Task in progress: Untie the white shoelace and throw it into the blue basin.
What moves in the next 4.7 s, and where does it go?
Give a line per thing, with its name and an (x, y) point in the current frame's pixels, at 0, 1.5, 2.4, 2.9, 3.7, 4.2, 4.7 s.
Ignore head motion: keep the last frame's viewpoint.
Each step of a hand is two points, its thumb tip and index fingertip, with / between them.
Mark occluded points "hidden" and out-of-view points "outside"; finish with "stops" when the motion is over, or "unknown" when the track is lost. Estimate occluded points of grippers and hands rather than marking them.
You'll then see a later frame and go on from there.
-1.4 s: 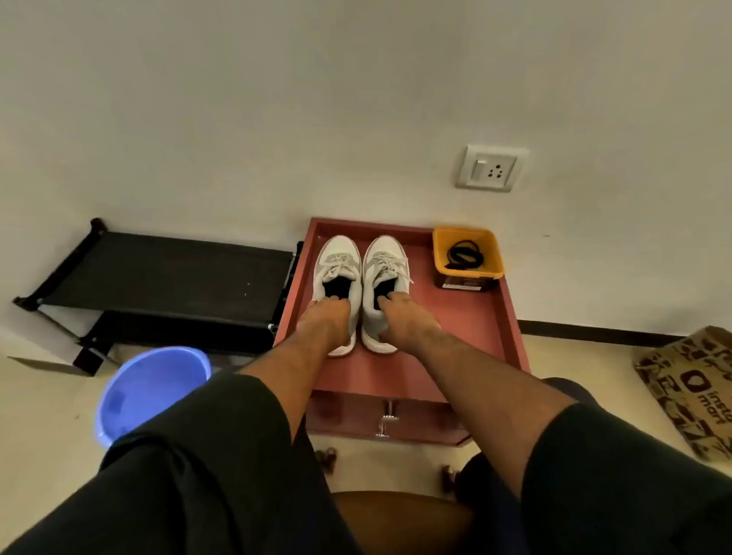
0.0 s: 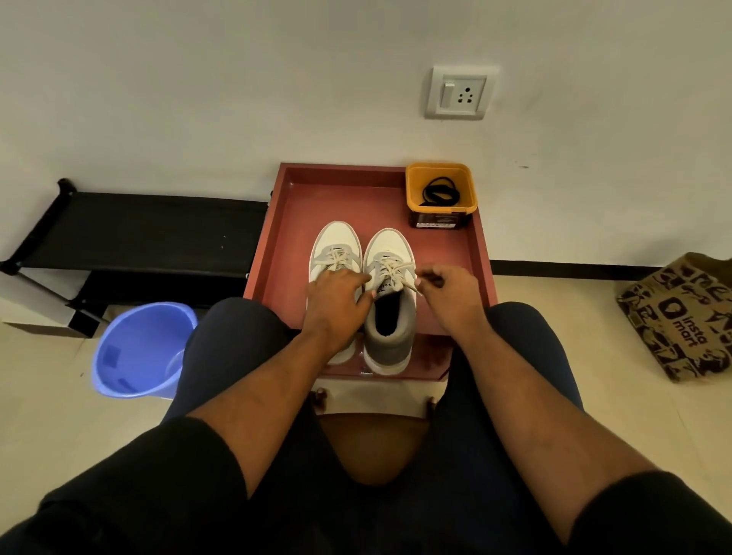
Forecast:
left hand: (369, 287)/(369, 273) (372, 276)/(374, 274) (374, 276)/(367, 281) (355, 249)/(346, 255) (366, 283)/(357, 284) (371, 279)/(365, 293) (371, 278)/(364, 298)
right hand: (417, 280)/(415, 270) (394, 273)/(390, 264) (407, 241)/(414, 247) (429, 249)/(446, 255) (395, 283)/(384, 281) (394, 278)/(394, 262) (397, 275)/(398, 253)

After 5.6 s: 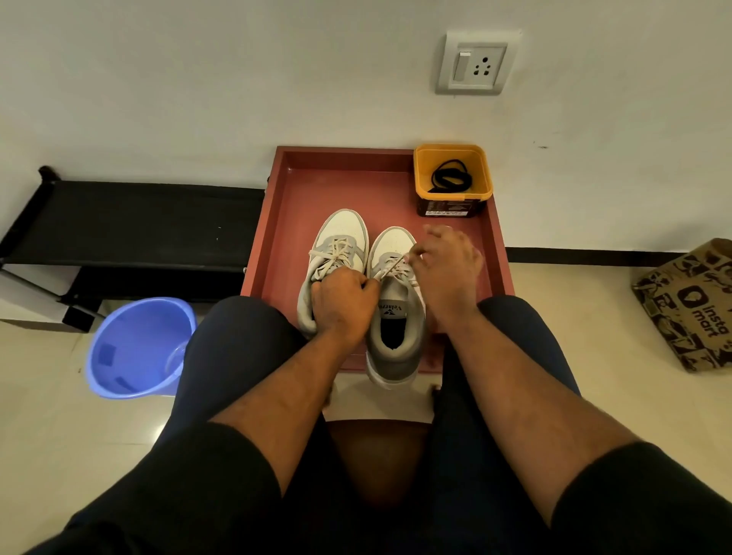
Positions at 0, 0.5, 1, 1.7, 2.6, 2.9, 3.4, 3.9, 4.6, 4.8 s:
left hand: (379, 272)/(364, 307) (388, 289)/(395, 271) (398, 284)/(399, 264) (393, 278)/(392, 279) (378, 262)/(377, 261) (382, 259)/(370, 260) (377, 280)/(376, 271) (379, 278)/(381, 271) stops
right hand: (410, 254)/(412, 250) (402, 288)/(405, 277) (407, 291)/(407, 281) (410, 295)/(408, 288) (412, 292)/(412, 277) (413, 292)/(411, 283) (402, 275)/(396, 261) (409, 268)/(409, 247) (397, 273)/(393, 257) (404, 260)/(404, 255)

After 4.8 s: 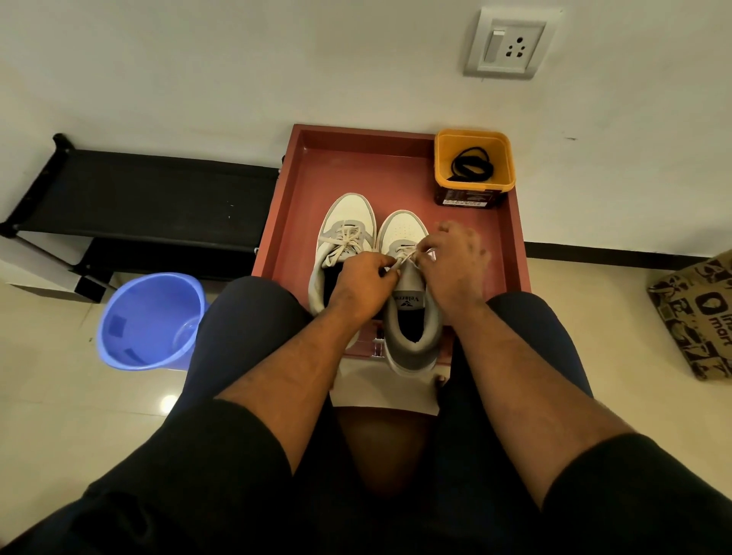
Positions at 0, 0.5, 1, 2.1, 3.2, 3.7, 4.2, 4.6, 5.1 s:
white shoelace: (406, 255) (423, 262) (419, 260) (414, 263) (403, 262) (402, 260) (405, 263) (409, 263) (425, 257)
left hand: (399, 266)/(399, 258) (402, 267)/(398, 243) (412, 262)/(406, 261) (412, 279)/(409, 279) (374, 235)/(351, 195) (392, 266)/(396, 274) (393, 266)/(402, 267) (392, 267)/(402, 270) (394, 265)/(397, 261)
right hand: (421, 249)/(420, 245) (445, 238)/(458, 213) (426, 267)/(423, 269) (426, 273)/(422, 277) (424, 268)/(424, 275) (417, 263)/(410, 262) (410, 266)/(408, 265) (410, 267)/(408, 250) (451, 239)/(459, 224)

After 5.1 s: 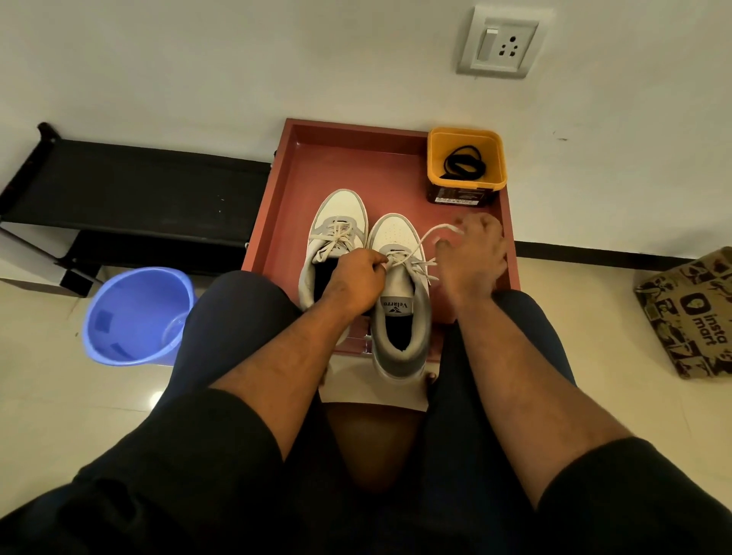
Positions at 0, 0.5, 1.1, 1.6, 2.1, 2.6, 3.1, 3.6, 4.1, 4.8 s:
white shoelace: (415, 254) (411, 251) (394, 256) (413, 258) (404, 260) (397, 256) (399, 254) (407, 266) (374, 257) (383, 260)
left hand: (384, 262)/(387, 258) (381, 261)/(385, 250) (383, 261)/(384, 231) (402, 272)/(405, 254) (391, 252)/(390, 254) (378, 238)/(381, 240) (380, 234)/(380, 235) (401, 266)/(400, 270) (331, 216)/(315, 188) (361, 268)/(355, 235)
right hand: (442, 237)/(449, 222) (424, 229)/(432, 219) (402, 263)/(397, 262) (413, 261)/(421, 239) (413, 265)/(410, 255) (416, 268)/(410, 253) (418, 267)/(410, 255) (416, 266)/(407, 254) (420, 268)/(408, 258) (433, 267)/(427, 266)

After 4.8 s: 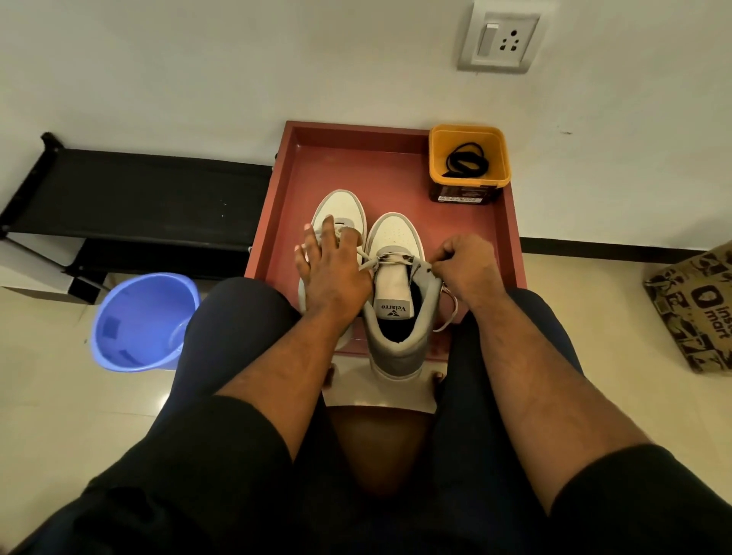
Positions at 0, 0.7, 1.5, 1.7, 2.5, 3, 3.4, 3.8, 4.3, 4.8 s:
white and grey sneaker: (397, 295) (395, 295) (402, 307) stops
white shoelace: (387, 261) (396, 260) (401, 271) (406, 272) (416, 261) (418, 253) (412, 260) (423, 240) (415, 253) (415, 251)
left hand: (364, 269)/(358, 237) (384, 270)/(382, 261) (401, 292)/(373, 298) (400, 284)/(373, 283) (397, 288)/(410, 255) (396, 288)/(405, 258) (392, 285)/(402, 254) (392, 284)/(400, 253) (392, 283)/(397, 250) (391, 282)/(396, 249)
right hand: (438, 267)/(431, 266) (418, 253)/(410, 248) (418, 260)/(410, 262) (426, 272)/(420, 275) (421, 243)/(414, 246) (418, 233)/(416, 224) (421, 264)/(415, 266) (446, 215)/(442, 215) (422, 248)/(420, 260) (415, 261)/(418, 272)

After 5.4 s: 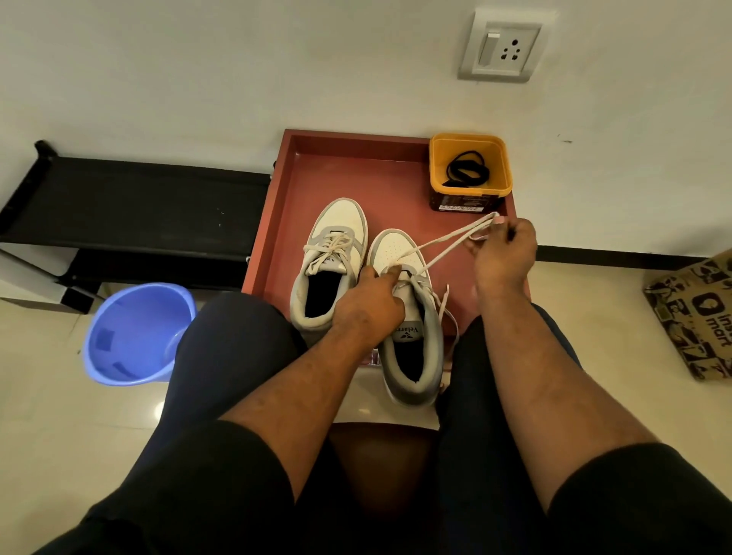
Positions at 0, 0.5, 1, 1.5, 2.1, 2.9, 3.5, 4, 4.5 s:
white shoelace: (441, 247) (424, 259) (436, 252) (405, 262) (378, 254) (366, 248) (357, 241) (339, 233) (353, 216)
left hand: (393, 293)/(397, 258) (395, 292)/(388, 260) (400, 276)/(388, 279) (364, 267)/(366, 266) (358, 238)/(358, 214) (327, 230)/(336, 222) (377, 262)/(378, 246) (325, 213)/(322, 211) (340, 214)/(341, 193)
right hand: (502, 221)/(497, 218) (434, 265)/(420, 250) (449, 242)/(458, 220) (417, 282)/(407, 267) (421, 282)/(408, 269) (420, 284)/(409, 269) (421, 284)/(409, 269) (411, 257)/(411, 249) (389, 221)/(393, 225)

